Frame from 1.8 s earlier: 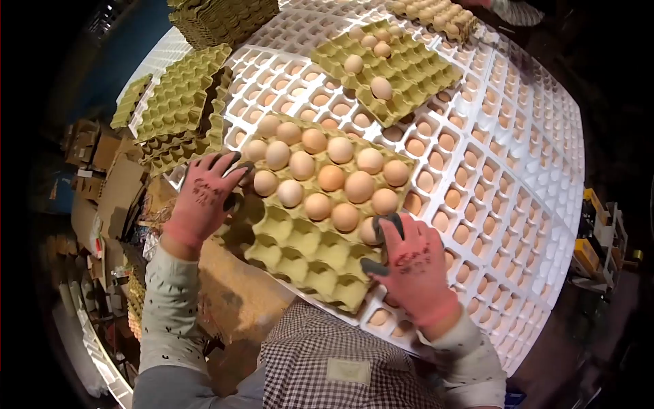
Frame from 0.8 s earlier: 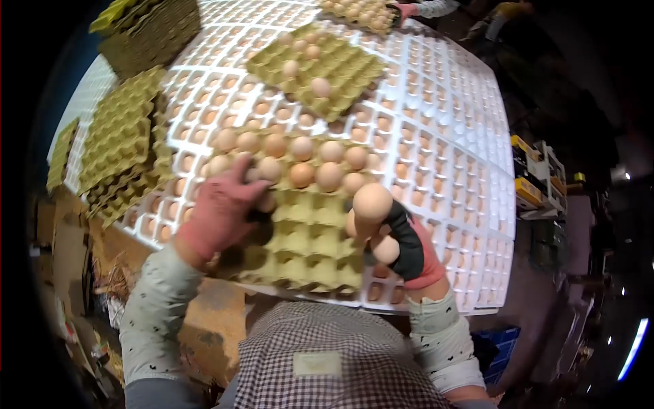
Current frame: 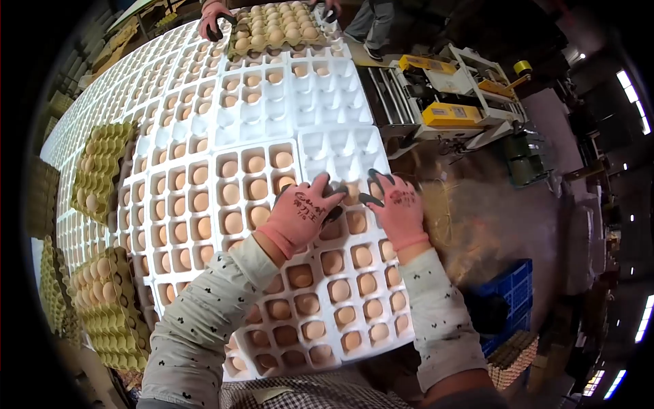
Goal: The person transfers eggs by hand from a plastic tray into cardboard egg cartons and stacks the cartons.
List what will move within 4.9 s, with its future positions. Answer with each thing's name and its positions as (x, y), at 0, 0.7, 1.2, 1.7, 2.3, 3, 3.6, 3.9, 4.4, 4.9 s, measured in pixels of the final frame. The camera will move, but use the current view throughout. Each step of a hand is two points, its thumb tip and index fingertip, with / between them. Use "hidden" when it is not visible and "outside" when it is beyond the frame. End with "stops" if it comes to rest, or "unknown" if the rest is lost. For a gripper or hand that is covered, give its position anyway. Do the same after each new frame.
handful of brown eggs: (103, 291) (103, 291) (103, 291) (98, 292) (130, 326) hidden hidden hidden hidden hidden
left hand: (326, 220)/(337, 194) (256, 367)/(253, 333) (79, 314)/(70, 296) (81, 313)/(69, 293) (84, 307)/(75, 278) (336, 152)/(344, 133) (337, 228)/(353, 198) (171, 357)/(161, 329) (76, 303)/(67, 285) (81, 297)/(71, 277)
right hand: (370, 204)/(377, 178) (357, 198)/(376, 177) (105, 307)/(96, 282) (99, 313)/(85, 285) (110, 317)/(110, 306) (368, 155)/(377, 135) (360, 137)/(367, 124) (138, 326)/(120, 289) (100, 291)/(84, 267) (93, 282)/(91, 262)

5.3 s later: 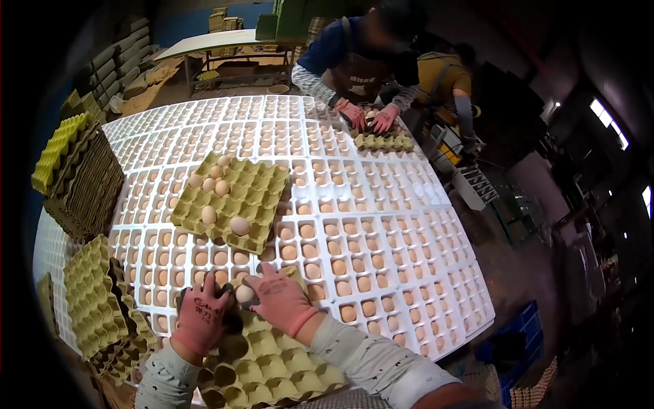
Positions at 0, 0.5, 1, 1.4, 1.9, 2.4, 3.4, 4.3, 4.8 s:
green cardboard egg tray: (268, 353) (268, 353) (268, 353) (268, 353) (268, 353) (268, 353) (259, 341) (90, 304) (75, 295)
short stack of cardboard egg trays: (102, 307) (102, 307) (102, 307) (102, 307) (102, 307) (102, 307) (102, 307) (104, 322) (86, 309)
handful of brown eggs: (246, 293) (377, 253) (392, 240) (397, 249) (436, 256) (436, 188) hidden hidden hidden
handful of brown eggs: (223, 290) (329, 198) hidden hidden hidden hidden hidden hidden hidden
brown egg: hidden (382, 232) (399, 223) (400, 225) (423, 232) hidden hidden hidden hidden
left hand: (223, 316)/(227, 296) (327, 205)/(324, 187) (346, 181)/(345, 166) (400, 221)/(402, 208) (427, 235)/(427, 226) (423, 186)/(419, 177) (219, 391)/(190, 378) (115, 370)/(87, 347) (75, 349)/(67, 332)
right hand: (253, 304)/(251, 278) (393, 230)/(370, 228) (405, 225)/(385, 222) (408, 231)/(394, 230) (450, 239)/(432, 238) (437, 195)/(444, 186) (352, 373)/(340, 351) (289, 346)/(280, 321) (93, 315)/(96, 293)

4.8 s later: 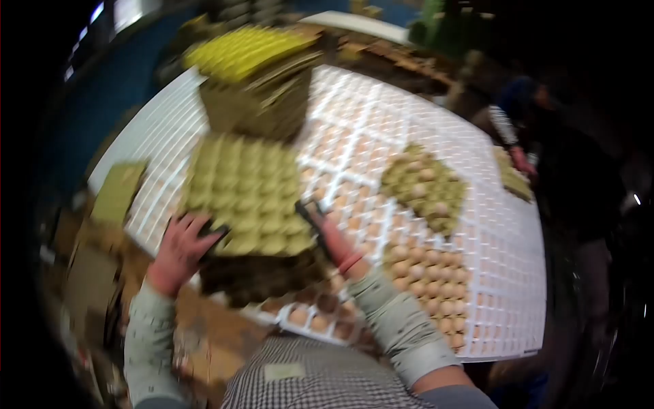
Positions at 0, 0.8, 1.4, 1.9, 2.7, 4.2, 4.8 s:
green cardboard egg tray: (245, 194) (236, 203) (279, 239) (260, 148) (251, 35) (264, 129) (387, 377)
short stack of cardboard egg trays: (250, 215) (234, 217) (273, 242) outside (248, 55) (260, 132) (369, 408)
tall stack of egg trays with a yellow tray: (255, 87) (255, 87) (255, 87) (255, 87) (255, 87) hidden outside
left hand: (209, 253)/(218, 230) (181, 269)/(171, 240) (223, 308)/(202, 265) (190, 48)/(196, 38) (192, 43)/(201, 40) (227, 152)/(239, 153) (250, 391)/(265, 388)
right hand: (299, 227)/(303, 206) (285, 245)/(293, 224) (329, 291)/(345, 260) (211, 23)/(230, 18) (261, 41)/(265, 43) (269, 174)/(285, 169) outside

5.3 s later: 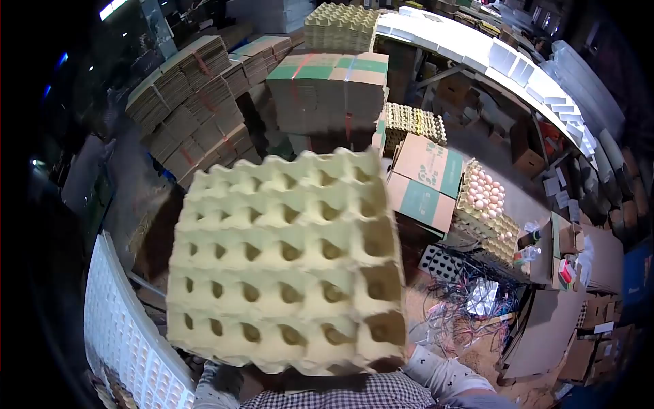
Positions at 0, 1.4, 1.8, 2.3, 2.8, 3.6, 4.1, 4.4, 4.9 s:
green cardboard egg tray: (286, 261) hidden hidden hidden hidden hidden hidden (351, 251) (351, 251)
short stack of cardboard egg trays: (286, 264) hidden hidden hidden hidden hidden hidden (351, 253) (351, 253)
green cardboard egg tray: hidden outside hidden outside outside outside outside outside (372, 349)
green cardboard tray with scattered eggs: outside outside outside outside outside outside outside outside (374, 346)
pair of pale eggs: hidden hidden hidden hidden hidden outside outside outside (389, 373)
pair of brown eggs: hidden hidden hidden hidden hidden hidden outside outside (354, 346)
pale egg: hidden hidden hidden hidden hidden hidden outside outside (395, 301)
brown egg: hidden hidden hidden hidden hidden hidden outside outside (379, 305)
left hand: (250, 320)/(239, 307) outside outside outside outside unknown
right hand: (368, 311)/(355, 314) outside unknown

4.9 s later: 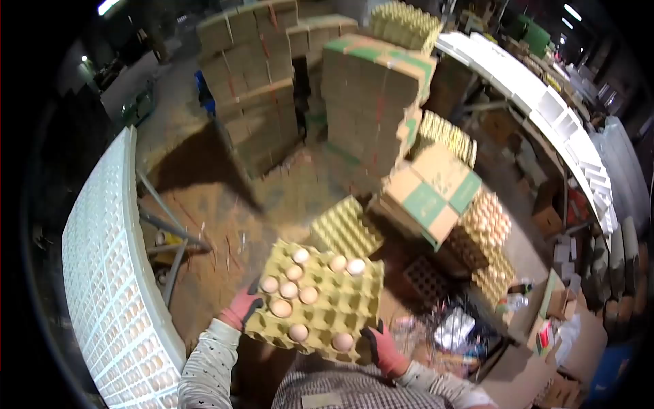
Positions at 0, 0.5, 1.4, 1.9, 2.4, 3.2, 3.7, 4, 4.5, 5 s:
green cardboard egg tray: (315, 307) (372, 227) (404, 222) (401, 227) (432, 231) (420, 248) (432, 257) (439, 259) (435, 258) (462, 232)
green cardboard tray with scattered eggs: (317, 300) (374, 221) (409, 217) (404, 221) (436, 226) (424, 244) (436, 253) (443, 255) (438, 254) (464, 229)
pair of pale eggs: (320, 337) (373, 259) (448, 227) hidden hidden hidden hidden hidden hidden hidden
pair of brown eggs: (298, 292) (360, 212) (399, 210) (400, 220) (432, 218) hidden hidden hidden hidden hidden
pale egg: (356, 266) (415, 197) (441, 186) (434, 195) (466, 206) (459, 229) (476, 258) (494, 249) (494, 249) hidden
brown egg: (338, 263) (400, 192) (424, 186) (419, 198) (454, 208) (443, 230) (452, 243) (472, 239) hidden hidden
left hand: (266, 298)/(269, 279) (321, 217)/(326, 217) (378, 221)/(372, 199) (382, 223)/(371, 208) (418, 222)/(406, 214) (399, 240)/(390, 221) (414, 244)/(404, 228) (423, 243)/(415, 227) (424, 237)/(413, 225) (443, 219)/(438, 206)
right hand: (363, 332)/(365, 318) (417, 256)/(422, 252) (444, 236)/(449, 218) (433, 224)/(434, 208) (433, 230)/(433, 214) (456, 242)/(462, 225) (470, 258)/(480, 255) (468, 252)/(475, 238) (476, 267)/(475, 264) (481, 254)/(491, 250)

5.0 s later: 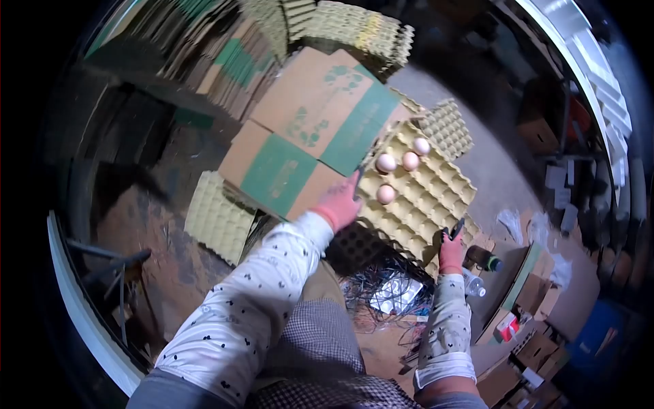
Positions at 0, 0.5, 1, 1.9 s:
green cardboard egg tray: (220, 217) (220, 217) (219, 217) (233, 234)
short stack of cardboard egg trays: (220, 217) (220, 217) (220, 221) (236, 237)
tall stack of egg trays with a yellow tray: hidden (164, 282) (201, 259) (244, 243)
dark plastic egg tray: (356, 247) (356, 247) (351, 246) (343, 243)
left hand: (360, 202)/(354, 172) (204, 355)/(196, 342) (265, 373)/(260, 366) (274, 342)/(267, 328)
right hand: (443, 233)/(461, 222) (304, 259)/(313, 231) (235, 243)/(238, 245) (345, 259)/(353, 252)

